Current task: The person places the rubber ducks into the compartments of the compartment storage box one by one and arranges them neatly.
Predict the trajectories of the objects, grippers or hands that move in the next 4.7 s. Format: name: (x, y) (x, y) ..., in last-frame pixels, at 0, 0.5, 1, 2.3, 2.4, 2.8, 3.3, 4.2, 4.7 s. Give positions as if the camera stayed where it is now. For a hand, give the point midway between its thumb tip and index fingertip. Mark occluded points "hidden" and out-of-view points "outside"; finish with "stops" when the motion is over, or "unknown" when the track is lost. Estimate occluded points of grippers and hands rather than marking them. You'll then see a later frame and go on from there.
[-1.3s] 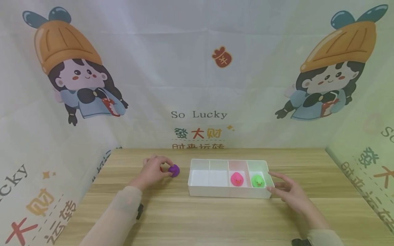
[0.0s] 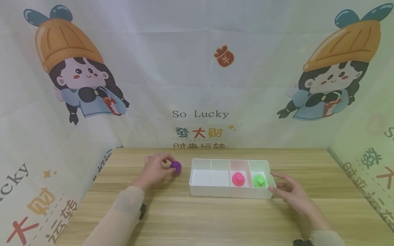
purple rubber duck: (176, 167) (179, 164) (184, 160) (210, 162) (212, 162) (217, 166) (220, 171) (219, 175) (219, 176)
left hand: (173, 163) (176, 159) (181, 155) (205, 157) (206, 157) (211, 161) (215, 166) (215, 170) (215, 171)

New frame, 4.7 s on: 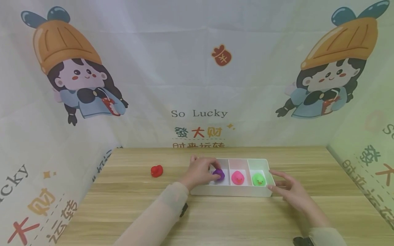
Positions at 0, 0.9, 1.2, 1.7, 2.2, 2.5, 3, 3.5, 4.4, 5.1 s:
left hand: (214, 170) (214, 172) (214, 173) (214, 170) (186, 164) (168, 164) (152, 166) (148, 167) (152, 167) (153, 168)

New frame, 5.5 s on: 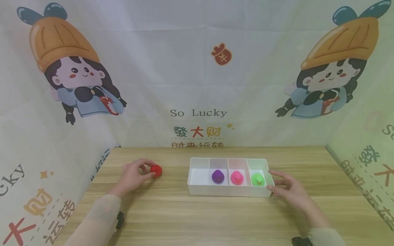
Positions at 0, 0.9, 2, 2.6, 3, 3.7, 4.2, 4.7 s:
red rubber duck: (156, 171) (167, 166) (191, 161) (197, 166) (198, 168) (200, 172) (200, 175) (200, 176)
left hand: (154, 166) (164, 162) (187, 157) (192, 161) (195, 164) (197, 167) (197, 169) (197, 172)

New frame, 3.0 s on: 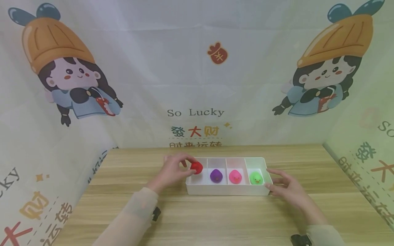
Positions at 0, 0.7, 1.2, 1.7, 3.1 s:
red rubber duck: (196, 167) (198, 171) (198, 174) stops
left hand: (193, 163) (195, 167) (195, 169) (195, 171) (182, 159)

